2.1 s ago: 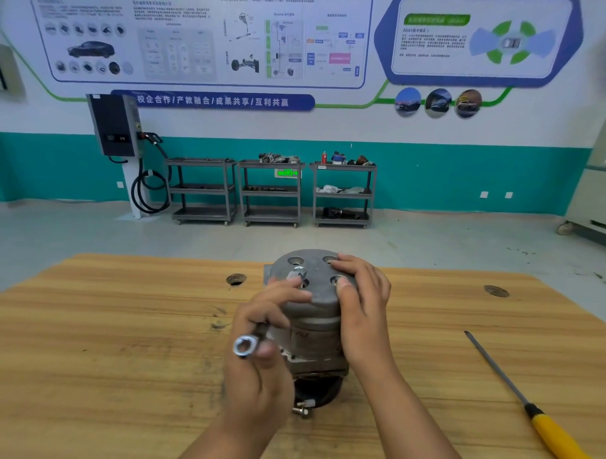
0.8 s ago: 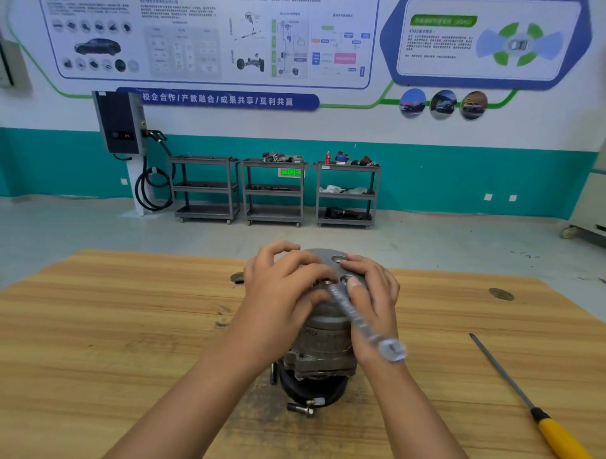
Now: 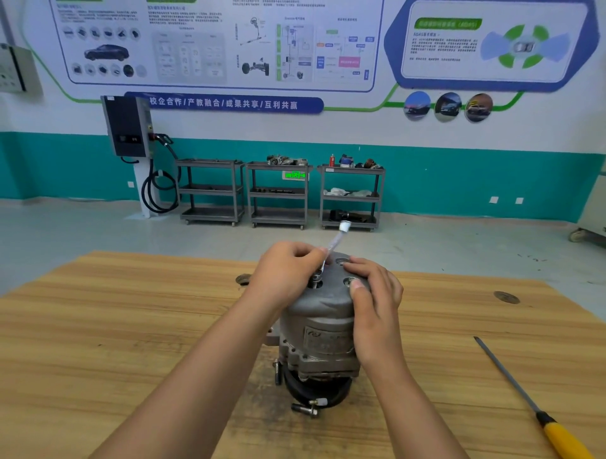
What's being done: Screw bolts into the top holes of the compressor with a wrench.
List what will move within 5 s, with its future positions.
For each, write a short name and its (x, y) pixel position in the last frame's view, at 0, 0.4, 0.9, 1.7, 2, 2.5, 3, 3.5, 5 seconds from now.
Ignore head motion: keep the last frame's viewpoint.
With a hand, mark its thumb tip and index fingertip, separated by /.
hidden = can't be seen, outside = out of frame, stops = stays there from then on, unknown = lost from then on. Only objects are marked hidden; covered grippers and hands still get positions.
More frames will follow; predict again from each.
silver offset ring wrench: (330, 250) (369, 300) (253, 287) (368, 288) (360, 291) (247, 238) (302, 255) (275, 244) (341, 279)
left hand: (327, 243)/(336, 260) (350, 290)/(338, 267) (299, 266)/(312, 263) (330, 271)/(332, 267) (315, 268)/(327, 261) (270, 223)/(279, 236) (294, 204)/(308, 200) (244, 207)/(261, 207) (450, 315)/(427, 301)

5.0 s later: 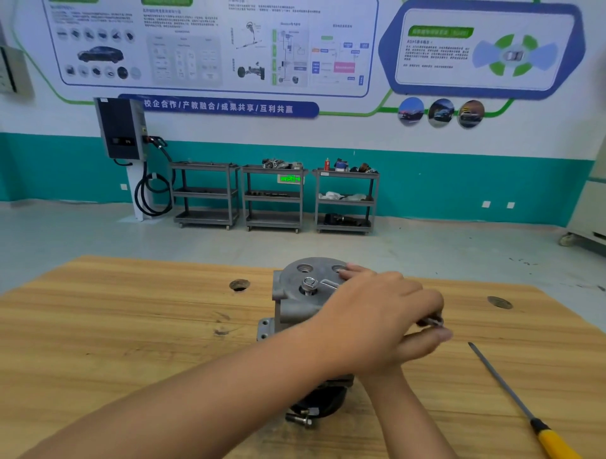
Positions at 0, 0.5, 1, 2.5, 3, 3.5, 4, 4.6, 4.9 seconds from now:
silver offset ring wrench: (336, 287) (295, 296) (247, 281) (315, 305) (248, 275) (307, 265) (395, 280) (254, 289) (268, 261)
left hand: (445, 324)/(422, 310) (263, 344)/(301, 355) (194, 260)/(209, 261) (331, 332)/(360, 371) (191, 254)/(208, 247) (311, 224)/(314, 236) (399, 279)/(391, 275) (219, 267)/(224, 272) (241, 230)/(243, 229)

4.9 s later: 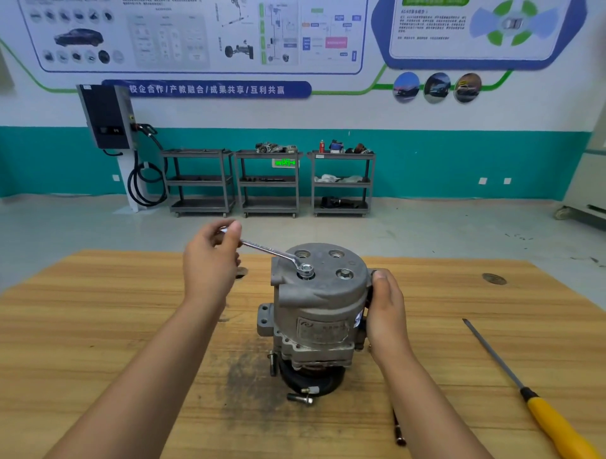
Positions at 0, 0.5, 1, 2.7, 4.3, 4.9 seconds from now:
silver offset ring wrench: (263, 249) (343, 257) (312, 301) (301, 305) (326, 299) (270, 243)
left hand: (234, 220)/(236, 219) (386, 240)/(395, 232) (344, 362)/(360, 354) (320, 344)/(322, 347) (369, 345)/(381, 340) (245, 223)/(247, 221)

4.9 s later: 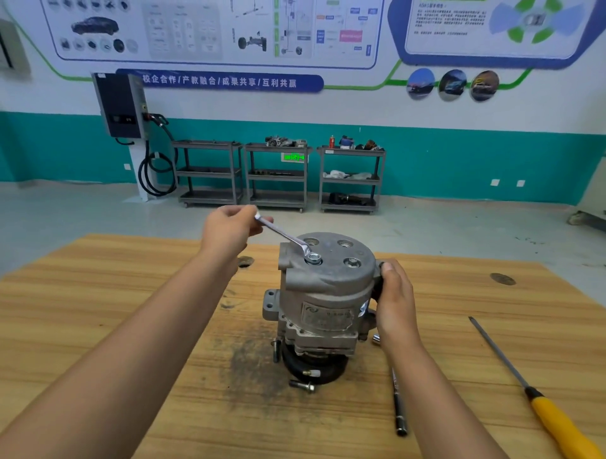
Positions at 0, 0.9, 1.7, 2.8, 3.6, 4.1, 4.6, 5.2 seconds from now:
silver offset ring wrench: (277, 231) (339, 268) (283, 231) (297, 229) (276, 189) (274, 234) (381, 329) (413, 375)
left hand: (253, 210)/(256, 209) (408, 308)/(410, 300) (272, 200)/(277, 213) (303, 197)/(295, 215) (258, 192)/(266, 184) (215, 223)/(233, 219) (264, 351)/(283, 342) (313, 385)/(313, 360)
right hand: (383, 262)/(368, 277) (371, 270)/(368, 279) (383, 266)/(366, 277) (384, 268)/(363, 265) (381, 265)/(360, 268) (402, 269)/(416, 248) (372, 309)/(368, 295) (401, 352)/(390, 347)

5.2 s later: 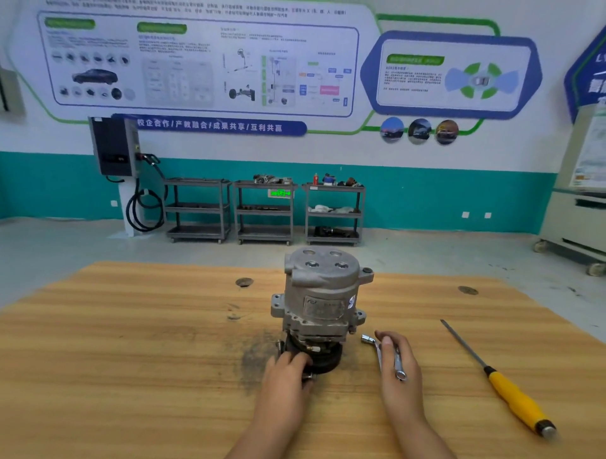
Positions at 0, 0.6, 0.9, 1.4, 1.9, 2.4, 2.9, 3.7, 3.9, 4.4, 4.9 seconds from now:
silver offset ring wrench: (394, 356) (356, 392) (374, 370) (412, 294) (372, 253) (366, 254) (401, 237) (391, 228) (384, 230) (375, 235) (374, 236)
silver hex bolt: (308, 377) (326, 369) (345, 350) (375, 274) (339, 246) stops
left hand: (314, 371)/(313, 352) (323, 371)/(321, 371) (277, 314)/(268, 308) (278, 303)/(282, 287) (275, 305)/(282, 292) (279, 304)/(285, 291) stops
right hand: (384, 338)/(375, 335) (321, 376)/(321, 364) (343, 359)/(341, 349) (378, 272)/(377, 263) (343, 237)/(338, 234) (339, 244)/(332, 241) (378, 218)/(375, 224) (392, 218)/(382, 220) (385, 223)/(382, 222) (376, 229)/(377, 229) (374, 232)/(375, 230)

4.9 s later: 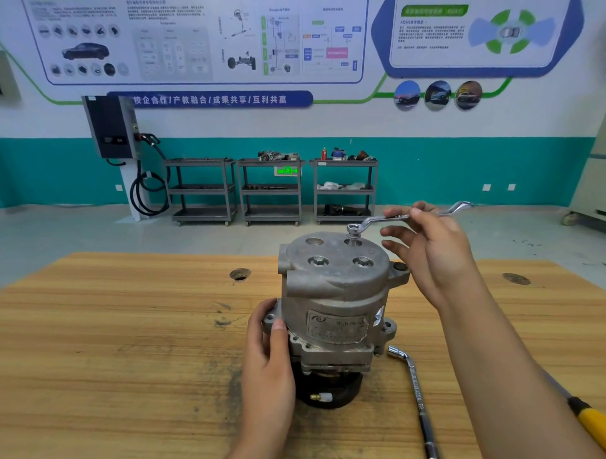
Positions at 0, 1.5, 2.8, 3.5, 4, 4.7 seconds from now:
silver offset ring wrench: (409, 216) (369, 204) (418, 243) (311, 240) (304, 216) (367, 213)
right hand: (409, 210)/(411, 208) (363, 193)/(364, 173) (431, 239)/(435, 238) (312, 238)/(308, 231) (299, 211)/(302, 219) (348, 216)/(354, 219)

